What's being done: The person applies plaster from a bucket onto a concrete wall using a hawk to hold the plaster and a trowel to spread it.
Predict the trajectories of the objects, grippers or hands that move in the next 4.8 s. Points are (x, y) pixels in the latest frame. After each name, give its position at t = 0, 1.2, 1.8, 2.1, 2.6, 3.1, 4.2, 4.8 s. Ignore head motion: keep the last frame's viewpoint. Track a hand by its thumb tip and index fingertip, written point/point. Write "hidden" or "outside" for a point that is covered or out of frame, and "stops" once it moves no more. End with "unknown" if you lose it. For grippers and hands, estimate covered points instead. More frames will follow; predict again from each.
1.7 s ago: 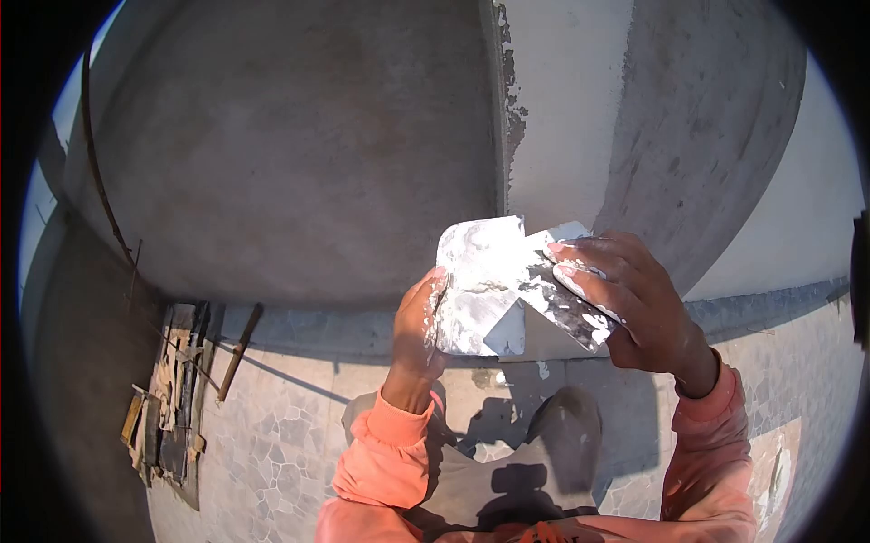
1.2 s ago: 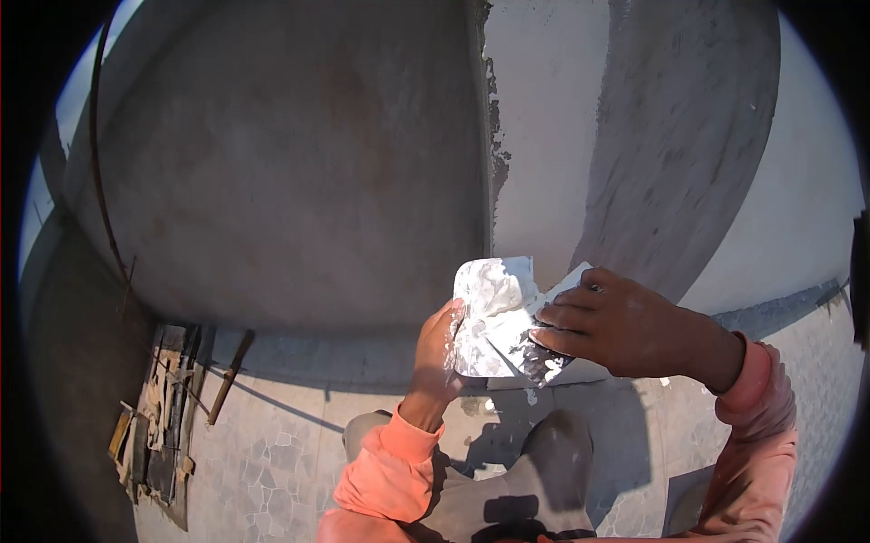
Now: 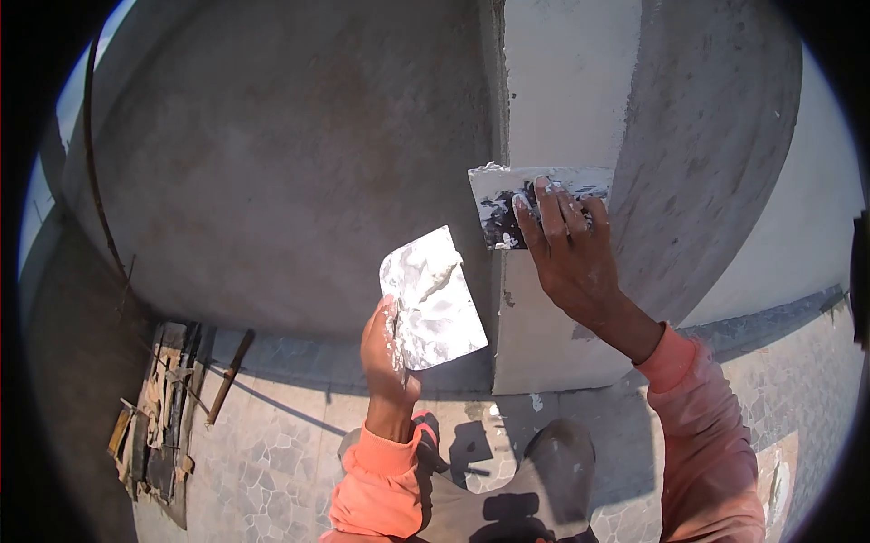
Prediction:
white plaster-covered metal blade with a rounded corner (hawk): (432, 299) (433, 304) (483, 328) (481, 323) (524, 344) (511, 338) (501, 332) (436, 342)
dark rectangular steel scraper (trowel): (538, 206) (579, 298) (535, 364) (610, 310) (584, 299) (634, 335) (590, 390) (543, 376)
left hand: (385, 304)/(410, 282) (390, 300)/(413, 283) (447, 317)/(479, 300) (443, 313)/(473, 294) (485, 330)/(511, 322) (469, 326)/(493, 309) (472, 346)/(479, 321) (401, 338)/(423, 322)
right hand: (539, 239)/(529, 203) (594, 338)/(586, 298) (550, 388)/(530, 371) (608, 356)/(608, 322) (613, 305)/(598, 296) (655, 347)/(644, 337) (596, 422)/(597, 391) (587, 397)/(555, 373)

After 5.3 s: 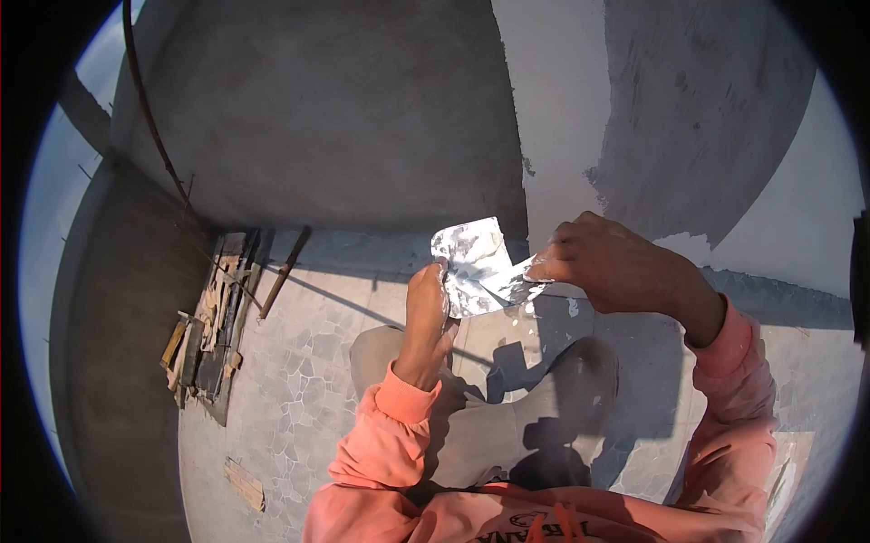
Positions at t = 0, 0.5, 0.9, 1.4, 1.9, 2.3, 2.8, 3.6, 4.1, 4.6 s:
white plaster-covered metal blade with a rounded corner (hawk): (474, 266) (485, 276) (473, 245) (412, 221) (404, 217) stops
dark rectangular steel scraper (trowel): (522, 277) (533, 271) (569, 245) (537, 191) (595, 216) (522, 166) (543, 51) hidden hidden (455, 23)
left hand: (445, 260)/(467, 254) (469, 269)/(483, 266) (448, 236)/(465, 229) (384, 218)/(402, 210) (375, 217)/(393, 206) (374, 215)/(392, 205) stops
right hand: (584, 275)/(553, 276) (548, 259)/(539, 257) (588, 256)/(587, 239) (525, 204)/(544, 187) (561, 225)/(582, 217) (504, 188)/(525, 166) (549, 82)/(564, 53) unknown

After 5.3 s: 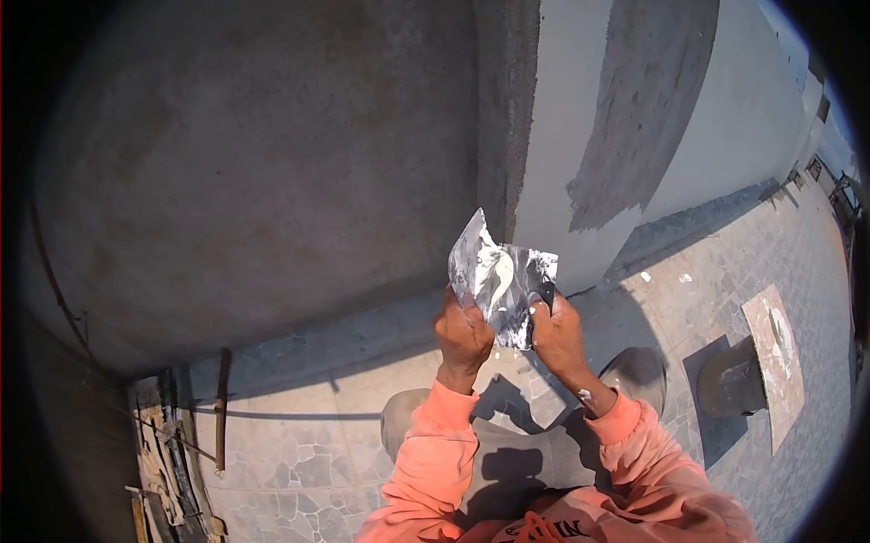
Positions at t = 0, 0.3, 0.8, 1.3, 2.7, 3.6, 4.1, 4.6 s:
white plaster-covered metal blade with a rounded corner (hawk): (472, 265) (487, 268) (506, 274) (523, 265) (538, 299) (547, 297) (538, 292) (511, 295)
dark rectangular steel scraper (trowel): (518, 295) (528, 281) (539, 281) (551, 279) outside outside outside (595, 112)
left hand: (472, 301)/(459, 277) (485, 306)/(479, 282) (526, 339)/(507, 274) (503, 319)/(518, 278) (515, 334)/(531, 304) (524, 332)/(542, 299) (516, 330)/(529, 299) (498, 328)/(503, 300)
right hand: (534, 300)/(528, 298) (542, 279)/(534, 276) (555, 280)/(544, 277) (568, 275)/(556, 267) outside (655, 8)/outside (634, 10)/outside (608, 134)/(592, 102)

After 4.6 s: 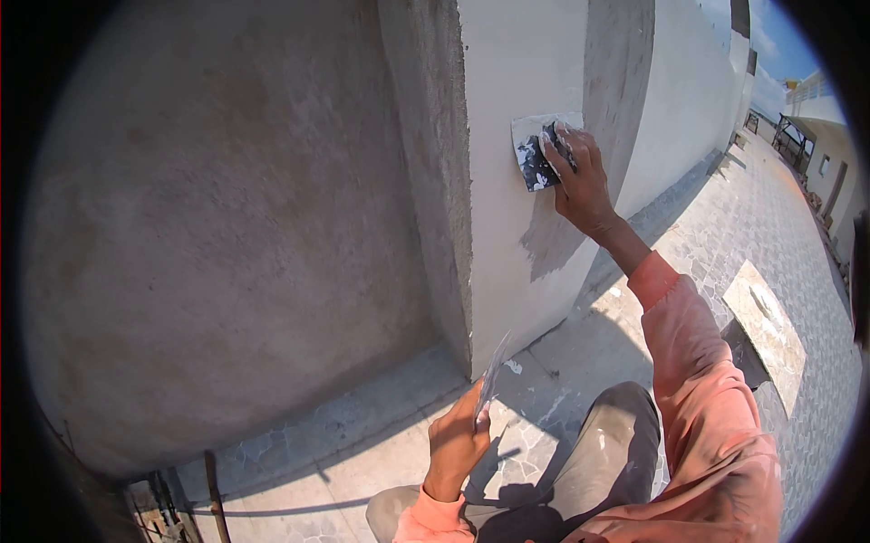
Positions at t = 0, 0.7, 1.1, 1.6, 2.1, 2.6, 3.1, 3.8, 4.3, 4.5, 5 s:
white plaster-covered metal blade with a rounded corner (hawk): (491, 376) (461, 364) (467, 365) (473, 365) (464, 368) (468, 367) (464, 368) stops
dark rectangular steel scraper (trowel): (548, 149) (590, 37) (548, 33) (557, 44) (552, 80) (565, 32) outside (560, 16) (576, 59) (551, 36) (547, 206)
left hand: (484, 414)/(484, 384) (477, 388)/(462, 369) (465, 390)/(458, 368) (460, 385)/(463, 363) (449, 384)/(451, 363) (455, 386)/(455, 364) (450, 390)/(447, 366) (455, 387)/(452, 364) (448, 391)/(445, 367) stops
right hand: (565, 171)/(544, 139) (607, 76)/(602, 25) (570, 66)/(552, 24) (574, 87)/(567, 44) (588, 120)/(574, 82) (604, 68)/(588, 28) (593, 8)/outside (594, 48)/(575, 12) (611, 93)/(589, 52) (588, 68)/(563, 30) (560, 225)/(543, 205)

